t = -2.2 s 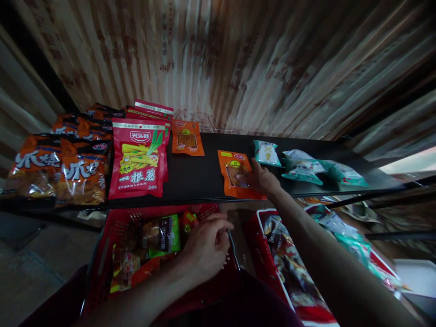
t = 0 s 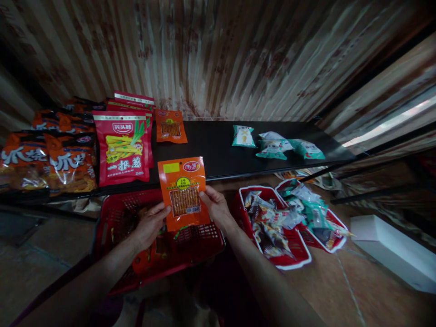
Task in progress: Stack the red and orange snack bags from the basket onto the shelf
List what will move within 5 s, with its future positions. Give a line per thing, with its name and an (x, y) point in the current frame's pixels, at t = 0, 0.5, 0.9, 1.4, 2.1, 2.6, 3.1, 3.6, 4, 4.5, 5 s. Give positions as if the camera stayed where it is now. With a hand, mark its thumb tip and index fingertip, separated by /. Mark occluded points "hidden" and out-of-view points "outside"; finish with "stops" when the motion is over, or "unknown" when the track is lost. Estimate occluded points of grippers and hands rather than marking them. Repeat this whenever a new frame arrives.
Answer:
orange snack packet with clear window: (184, 193) (182, 194) (180, 191) (181, 193) (178, 195) (175, 195) (195, 192) (179, 197) (174, 198) (173, 193) (174, 193)
left hand: (173, 207)/(178, 202) (172, 207)/(175, 201) (168, 204)/(172, 198) (170, 206)/(174, 198) (169, 206)/(173, 198) (172, 213)/(178, 202) (170, 218)/(174, 202) (166, 209)/(171, 208) (161, 209)/(166, 205) (161, 205)/(165, 202) (163, 205)/(167, 203)
right hand: (199, 193)/(194, 190) (198, 192)/(193, 190) (197, 189)/(191, 187) (197, 189)/(191, 186) (195, 191)/(189, 184) (183, 211)/(186, 185) (199, 194)/(196, 194) (187, 200)/(186, 202) (184, 204)/(180, 199) (187, 203)/(183, 205) (189, 198)/(187, 205)

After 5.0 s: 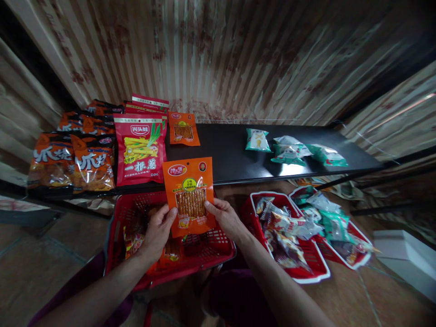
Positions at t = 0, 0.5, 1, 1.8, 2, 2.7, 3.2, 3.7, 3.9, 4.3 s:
orange snack packet with clear window: (189, 196) (193, 195) (192, 193) (197, 190) (195, 184) (198, 187) (197, 191) (184, 193) (189, 199) (197, 201)
left hand: (179, 208)/(181, 206) (181, 211)/(183, 209) (181, 211)/(183, 212) (189, 217)/(188, 210) (186, 214)/(184, 208) (187, 213)/(184, 205) (189, 217)/(189, 201) (178, 210)/(189, 200) (181, 210)/(187, 202) (190, 218)/(189, 209)
right hand: (206, 203)/(203, 209) (208, 200)/(206, 206) (208, 201)/(204, 201) (209, 200)/(207, 197) (206, 213)/(202, 197) (213, 200)/(208, 195) (211, 207)/(203, 195) (193, 232)/(190, 201) (200, 220)/(191, 203) (216, 203)/(209, 202)

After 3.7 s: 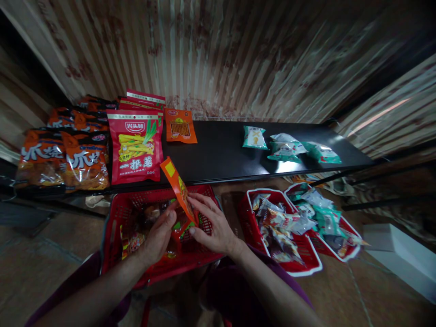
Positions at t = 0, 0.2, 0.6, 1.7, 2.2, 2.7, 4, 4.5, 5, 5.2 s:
orange snack packet with clear window: (181, 191) (185, 196) (194, 199) (181, 121) (180, 124) stops
orange snack packet with clear window: hidden hidden hidden (163, 242) (163, 242) (163, 242) (163, 242) (158, 250) (173, 243) (172, 241)
left hand: (174, 208)/(186, 198) (177, 208)/(183, 199) (187, 215)/(186, 207) (187, 133)/(174, 126) (185, 135)/(176, 131) (182, 137)/(176, 133) (172, 204)/(184, 198) (156, 247)/(156, 246) (173, 235)/(171, 236) (172, 231)/(170, 233)
right hand: (189, 230)/(187, 198) (197, 218)/(188, 201) (213, 200)/(206, 199) (192, 129)/(189, 131) (191, 131)/(190, 134) (192, 132)/(192, 132) (194, 188)/(189, 181) unknown

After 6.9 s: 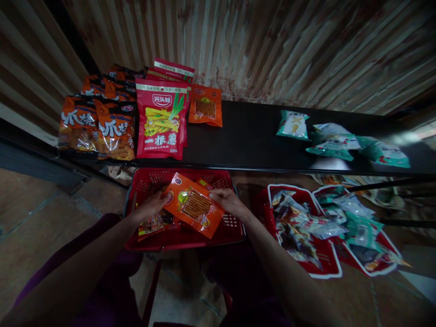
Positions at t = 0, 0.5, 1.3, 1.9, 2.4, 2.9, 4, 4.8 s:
orange snack packet with clear window: (193, 205) (186, 199) (196, 197) (195, 214) (193, 220) (194, 215) (195, 199) (192, 196)
right hand: (208, 195)/(207, 202) (200, 205)/(196, 200) (210, 187)/(206, 185) (213, 186)/(214, 185) unknown

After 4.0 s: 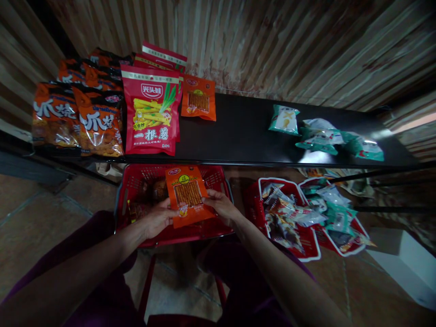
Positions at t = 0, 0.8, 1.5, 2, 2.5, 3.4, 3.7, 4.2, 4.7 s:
orange snack packet with clear window: (188, 195) (185, 193) (185, 204) (188, 202) (199, 184) (203, 171) (200, 182) (206, 182) (207, 183)
left hand: (182, 213)/(183, 198) (181, 212)/(182, 197) (182, 220)/(183, 212) (182, 222)/(182, 214) (190, 206)/(188, 199) (203, 194)/(199, 182) (196, 191)/(192, 181) (202, 191)/(198, 177) (192, 164)/(188, 156)
right hand: (200, 200)/(200, 197) (199, 211)/(194, 198) (201, 219)/(192, 205) (205, 222)/(198, 215) (221, 214)/(214, 205) (201, 221)/(202, 194) (232, 193)/(228, 176) (238, 188)/(226, 183) (227, 179)/(217, 174)

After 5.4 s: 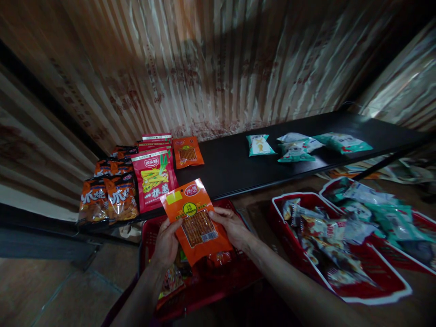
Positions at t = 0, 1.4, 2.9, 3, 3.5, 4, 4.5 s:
orange snack packet with clear window: (196, 223) (183, 203) (195, 207) (198, 208) (202, 197) (198, 202) (210, 207)
left hand: (183, 217)/(182, 211) (181, 219)/(180, 204) (195, 233)/(194, 214) (197, 232)/(195, 214) (191, 220)/(190, 213) (188, 221)/(191, 220) (201, 225)/(203, 223)
right hand: (210, 214)/(205, 212) (205, 216)/(202, 212) (196, 247)/(198, 203) (198, 240)/(195, 207) (213, 206)/(208, 207) (211, 219)/(205, 212) (224, 221)/(218, 218)

